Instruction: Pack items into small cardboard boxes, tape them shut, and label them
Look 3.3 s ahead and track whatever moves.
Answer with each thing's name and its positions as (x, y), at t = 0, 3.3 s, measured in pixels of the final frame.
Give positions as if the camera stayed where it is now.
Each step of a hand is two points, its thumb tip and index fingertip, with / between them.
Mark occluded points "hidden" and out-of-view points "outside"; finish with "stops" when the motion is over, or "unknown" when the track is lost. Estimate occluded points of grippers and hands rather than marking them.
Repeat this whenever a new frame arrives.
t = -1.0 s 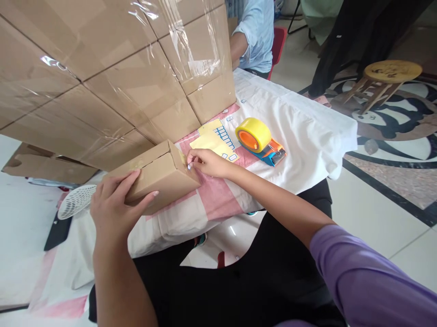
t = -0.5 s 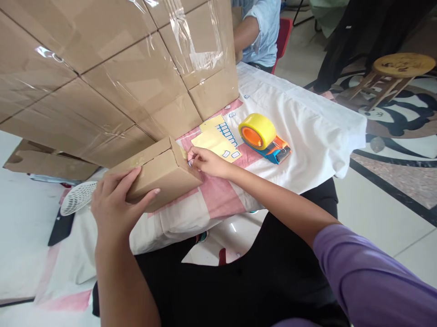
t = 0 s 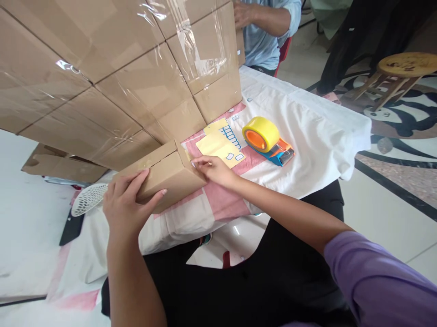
small cardboard box: (163, 177) (68, 236)
left hand: (161, 188)/(147, 169) outside
right hand: (200, 165)/(193, 163) (157, 232)/(145, 173)

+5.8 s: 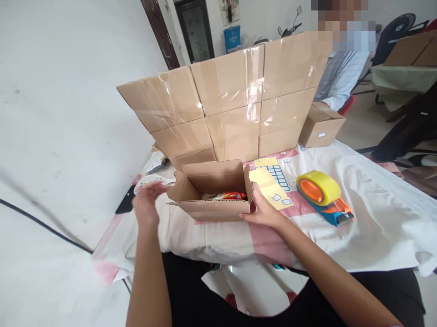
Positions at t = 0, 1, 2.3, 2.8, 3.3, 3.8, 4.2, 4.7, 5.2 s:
small cardboard box: (213, 193) (221, 197) (222, 196) (222, 195) (215, 194) stops
tape dispenser with yellow roll: (322, 195) (322, 195) hidden (310, 186) (312, 210) (292, 197) (313, 209) (324, 205) (323, 206)
right hand: (239, 215)/(242, 178) (248, 195)/(242, 179) unknown

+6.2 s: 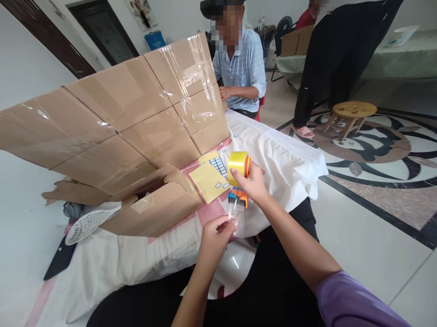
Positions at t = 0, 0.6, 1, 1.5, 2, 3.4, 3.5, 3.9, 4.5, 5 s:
tape dispenser with yellow roll: (239, 175) (232, 184) (230, 188) (230, 189) (230, 190) (229, 191) (229, 191) (228, 193) (230, 191) (245, 169)
strip of clear tape: (234, 212) (232, 220) (230, 223) (229, 221) (230, 223) (230, 225) (229, 225) (228, 227) (228, 225) (220, 218)
left hand: (238, 221)/(237, 217) (234, 221)/(232, 217) (232, 219)/(234, 224) (232, 222)/(232, 226) (231, 222)/(232, 227) (229, 222)/(232, 228) (228, 222)/(232, 228) (228, 222)/(229, 233) (226, 220)/(232, 230) (219, 216)/(221, 212)
right hand: (231, 169)/(239, 174) (228, 169)/(230, 173) (226, 170)/(224, 175) (225, 169)/(224, 177) (225, 170)/(224, 177) (227, 170)/(226, 178) (226, 170)/(226, 178) (224, 172)/(224, 180) (228, 169)/(226, 176) (241, 155)/(245, 161)

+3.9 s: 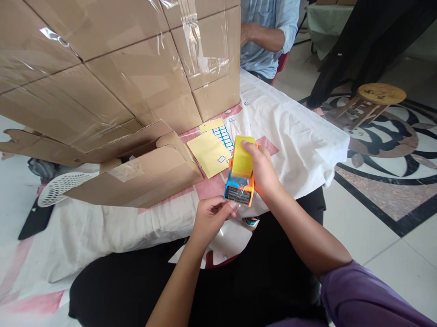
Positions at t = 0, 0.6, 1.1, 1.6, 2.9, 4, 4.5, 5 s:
tape dispenser with yellow roll: (242, 168) (243, 166) (261, 143) (258, 154) (265, 132) (262, 134) stops
strip of clear tape: (236, 208) (236, 205) (224, 196) (201, 193) (205, 195) (187, 198) (130, 175) (118, 146)
left hand: (236, 202)/(235, 213) (233, 199)/(237, 210) (225, 194)/(226, 189) (199, 192)/(204, 187) (201, 193)/(208, 186) (180, 196)/(190, 197) (112, 199)/(118, 183) (131, 188)/(137, 174)
right hand: (241, 140)/(236, 151) (246, 137)/(239, 147) (260, 122)/(261, 133) (253, 141)/(255, 135) (262, 126)/(279, 108) (191, 197)/(193, 206) (135, 175)/(148, 179) (103, 134)/(126, 135)

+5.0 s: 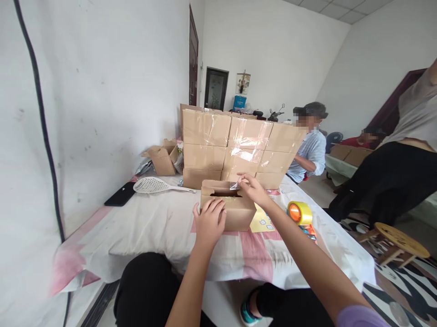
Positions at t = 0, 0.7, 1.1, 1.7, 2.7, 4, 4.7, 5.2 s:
strip of clear tape: (235, 187) (227, 192) (224, 196) (226, 195) (225, 195) (223, 198) (227, 199) (227, 199)
left hand: (223, 210)/(226, 204) (225, 210)/(225, 193) (224, 210)/(216, 186) (224, 211)/(222, 193) (224, 211)/(228, 203) stops
right hand: (237, 181)/(239, 184) (230, 191)/(232, 197) (229, 193)/(230, 200) (229, 191)/(229, 199) (229, 192)/(231, 200) (225, 195)/(234, 189) (250, 200)/(250, 192) (266, 221)/(262, 222)

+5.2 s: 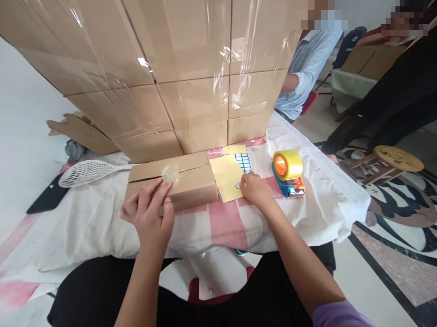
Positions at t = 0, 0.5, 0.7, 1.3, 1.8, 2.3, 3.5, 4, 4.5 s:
small blue-edged white label: (239, 186) (230, 181) (220, 184) (217, 188) (216, 187) (217, 188) (239, 181) (244, 179) (244, 179)
right hand: (244, 183)/(241, 184) (233, 178)/(234, 180) (221, 185)/(226, 183) (217, 195)/(226, 181) (216, 192)/(225, 180) (217, 189)/(224, 182) (241, 182)/(241, 167) (252, 181)/(244, 163) (257, 181)/(248, 166)

